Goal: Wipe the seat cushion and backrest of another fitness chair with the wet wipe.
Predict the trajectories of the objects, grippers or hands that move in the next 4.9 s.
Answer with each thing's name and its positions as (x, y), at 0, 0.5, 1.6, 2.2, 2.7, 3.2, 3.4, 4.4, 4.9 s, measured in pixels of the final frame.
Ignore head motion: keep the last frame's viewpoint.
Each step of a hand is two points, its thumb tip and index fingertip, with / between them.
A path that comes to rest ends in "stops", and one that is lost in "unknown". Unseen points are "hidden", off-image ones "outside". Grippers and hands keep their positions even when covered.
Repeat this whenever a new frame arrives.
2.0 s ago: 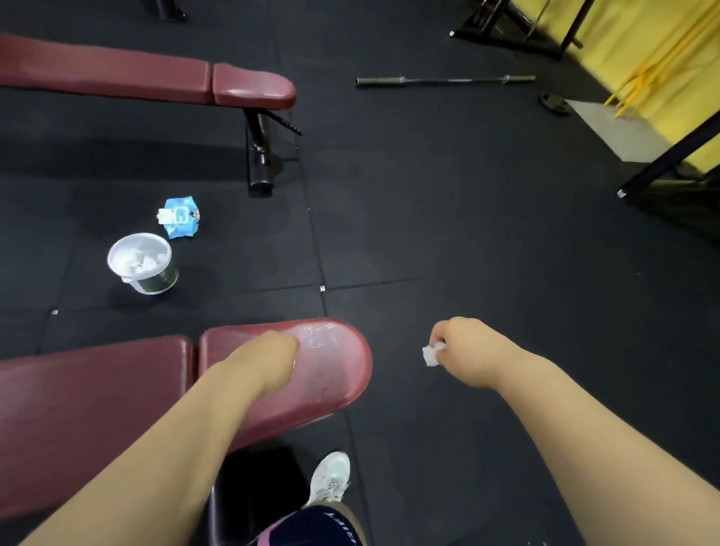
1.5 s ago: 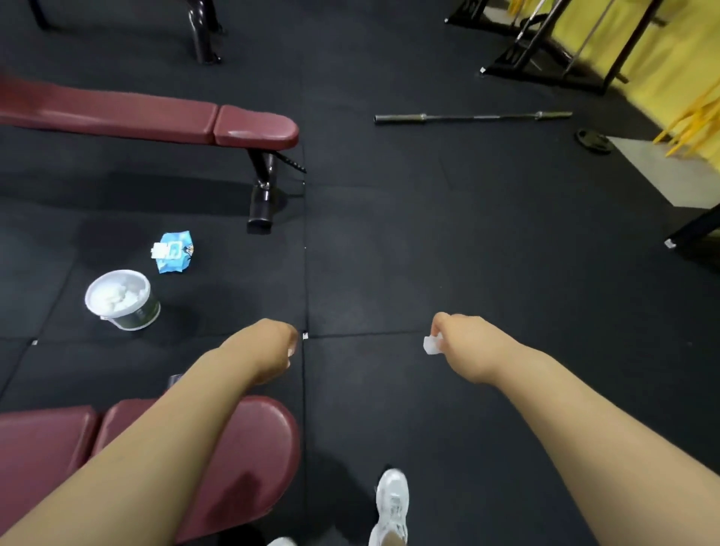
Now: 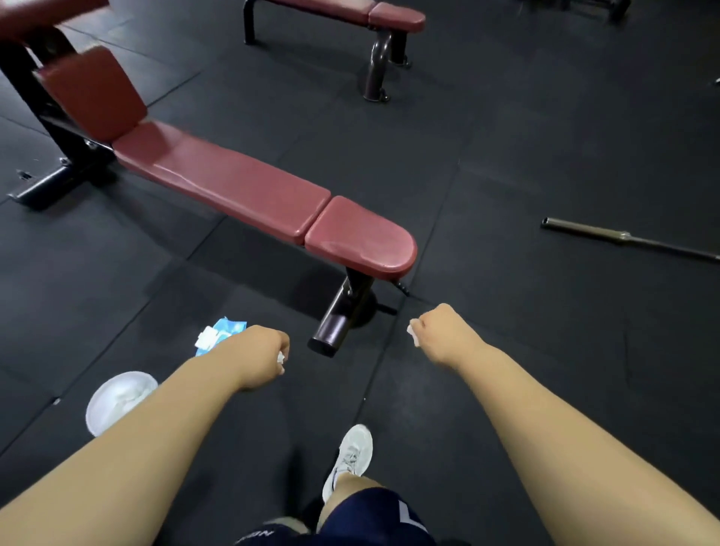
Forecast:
crumpled white wet wipe: (413, 334) (404, 250) (394, 234) (383, 226) (396, 224) (393, 220) (362, 207) (329, 204) (340, 212)
small balled-up white wipe: (280, 361) (304, 256) hidden hidden hidden hidden hidden hidden hidden
left hand: (280, 365)/(280, 364) (305, 261)/(308, 259) (357, 225)/(359, 226) (342, 214)/(352, 213) (339, 211)/(353, 216) (325, 202)/(340, 205) (320, 201)/(334, 203) (309, 189)/(324, 193) (305, 208)/(324, 207)
right hand: (436, 337)/(424, 339) (410, 241)/(409, 238) (391, 239)/(388, 238) (379, 230)/(380, 229) (390, 227)/(391, 228) (395, 219)/(395, 221) (365, 210)/(363, 208) (326, 201)/(326, 208) (341, 210)/(342, 215)

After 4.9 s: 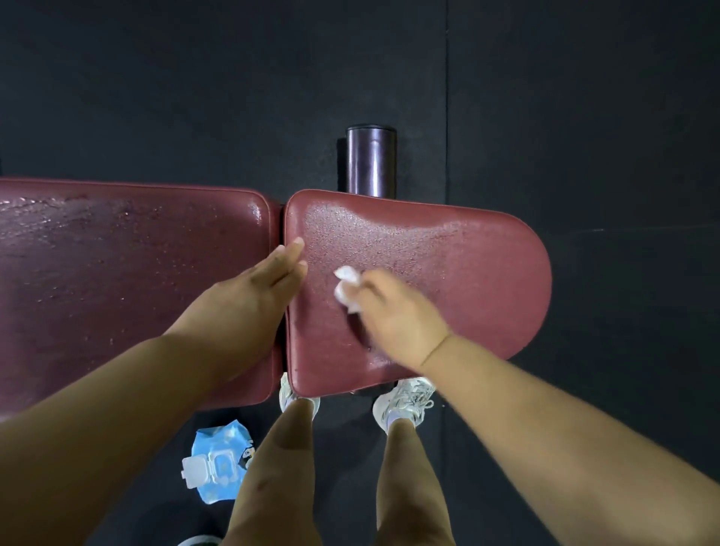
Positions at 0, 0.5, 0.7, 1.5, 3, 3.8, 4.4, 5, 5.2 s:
crumpled white wet wipe: (348, 286) (373, 317) (536, 253) (415, 348) (358, 307) (313, 353) (264, 190) (281, 292) (284, 316)
left hand: (238, 324)/(284, 280) (310, 295)/(345, 254) (309, 298)/(341, 256) (320, 377)/(345, 327) (213, 389)/(247, 339) (177, 391)/(233, 331) (178, 322)/(212, 279) (140, 318)/(195, 274) (134, 321)/(197, 280)
right hand: (351, 289)/(354, 289) (370, 329)/(377, 336) (534, 257)/(527, 248) (404, 375)/(398, 368) (348, 325)/(340, 310) (341, 380)/(311, 358) (279, 193)/(271, 193) (293, 318)/(276, 284) (287, 340)/(282, 317)

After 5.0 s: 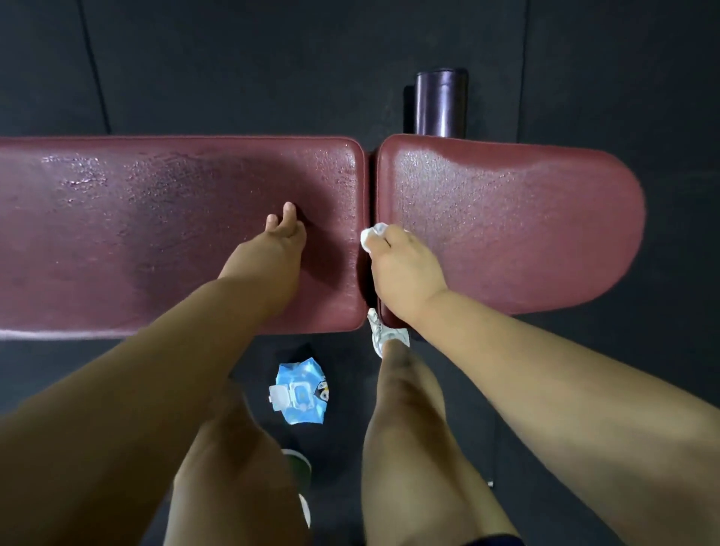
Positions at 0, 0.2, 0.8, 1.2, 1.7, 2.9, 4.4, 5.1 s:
crumpled white wet wipe: (372, 234) (375, 256) (349, 324) (358, 169) (275, 158) (353, 247) (265, 294) (258, 233)
left hand: (265, 252)/(301, 218) (261, 255)/(303, 222) (186, 251)/(230, 234) (151, 210)/(204, 173) (138, 219)/(203, 184) (164, 261)/(218, 230) (105, 321)/(118, 268) (34, 270)/(70, 236)
right hand: (384, 256)/(367, 227) (380, 277)/(372, 257) (361, 331)/(351, 337) (362, 166)/(375, 156) (296, 163)/(286, 150) (362, 250)/(356, 236) (269, 305)/(269, 282) (258, 248)/(271, 234)

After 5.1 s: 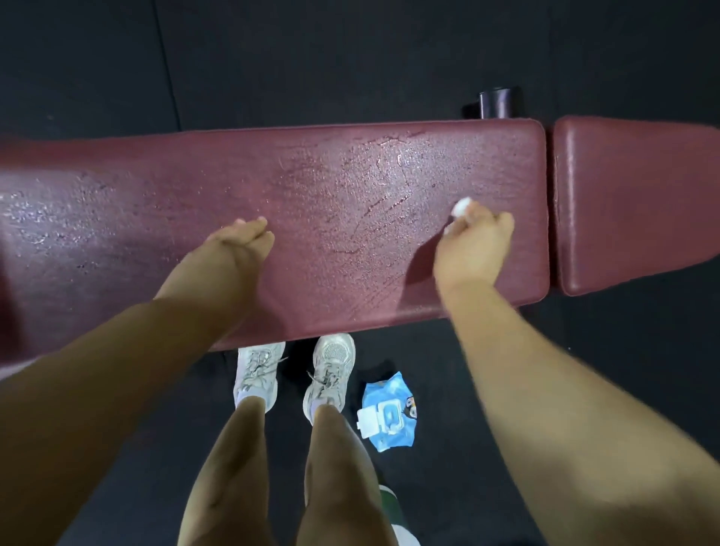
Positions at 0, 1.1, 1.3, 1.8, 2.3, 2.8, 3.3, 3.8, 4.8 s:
crumpled white wet wipe: (460, 209) (402, 121) (232, 199) (197, 167) (250, 214) (275, 228) (323, 250) (364, 298) (140, 339)
left hand: (240, 264)/(269, 228) (184, 219)/(231, 164) (151, 226)/(189, 170) (127, 233)/(174, 184) (121, 246)/(164, 193) (116, 315)/(169, 273) (115, 310)/(167, 262) (122, 315)/(170, 257) outside/(61, 289)
right hand: (468, 221)/(467, 211) (408, 135)/(401, 125) (252, 213)/(232, 196) (203, 180)/(192, 183) (256, 235)/(252, 218) (279, 252)/(278, 232) (324, 269)/(324, 251) (367, 310)/(366, 291) (149, 351)/(137, 326)

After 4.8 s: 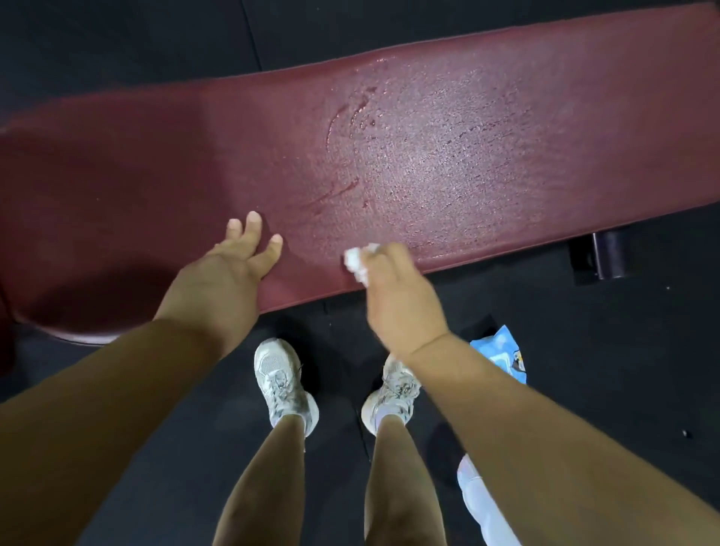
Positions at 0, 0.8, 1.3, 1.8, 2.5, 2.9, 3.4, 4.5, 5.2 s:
crumpled white wet wipe: (359, 262) (435, 121) (384, 79) (290, 123) (304, 59) (103, 126) (143, 265) (209, 297) (148, 278)
left hand: (233, 279)/(282, 218) (195, 225)/(223, 162) (184, 221)/(213, 158) (189, 222)/(212, 153) (98, 241)/(115, 176) (63, 249)/(82, 187) (55, 270)/(79, 205) (111, 366)/(84, 294) (65, 346)/(28, 288)
right hand: (370, 272)/(352, 250) (447, 117)/(447, 103) (397, 73)/(391, 72) (303, 123)/(285, 120) (319, 57)/(308, 75) (123, 120)/(116, 130) (146, 269)/(150, 261) (222, 301)/(204, 294) (160, 273)/(147, 271)

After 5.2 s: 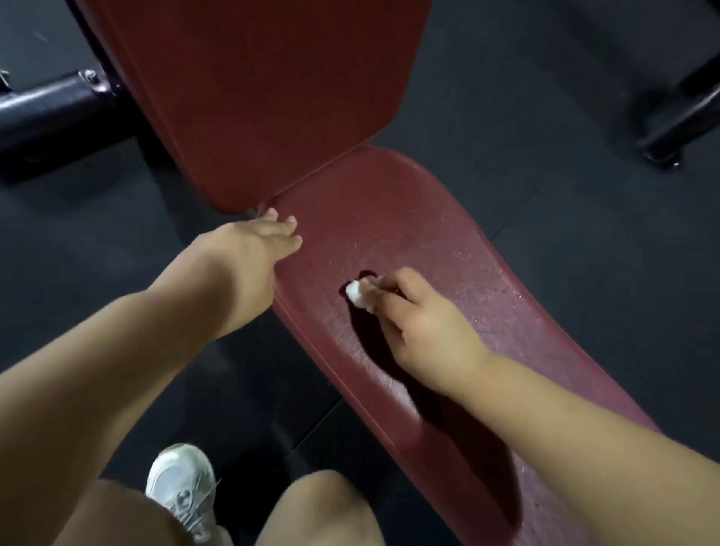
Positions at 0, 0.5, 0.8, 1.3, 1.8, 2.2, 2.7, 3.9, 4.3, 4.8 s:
crumpled white wet wipe: (358, 293) (314, 284) (381, 212) (289, 229) (268, 211) (300, 251) (339, 211) (403, 279) (256, 158) (183, 171)
left hand: (260, 249)/(306, 207) (249, 249)/(302, 228) (246, 254)/(302, 224) (225, 283)/(271, 236) (194, 282)/(246, 244) (232, 261)/(258, 240) (279, 254)/(317, 221) (286, 302)/(326, 280) (181, 294)/(232, 253) (76, 152)/(111, 119)
right hand: (375, 304)/(358, 288) (336, 289)/(327, 290) (395, 213)/(376, 207) (299, 224)/(291, 228) (289, 204)/(267, 209) (318, 253)/(296, 253) (361, 211)/(341, 204) (418, 270)/(395, 259) (280, 164)/(264, 146) (212, 189)/(182, 172)

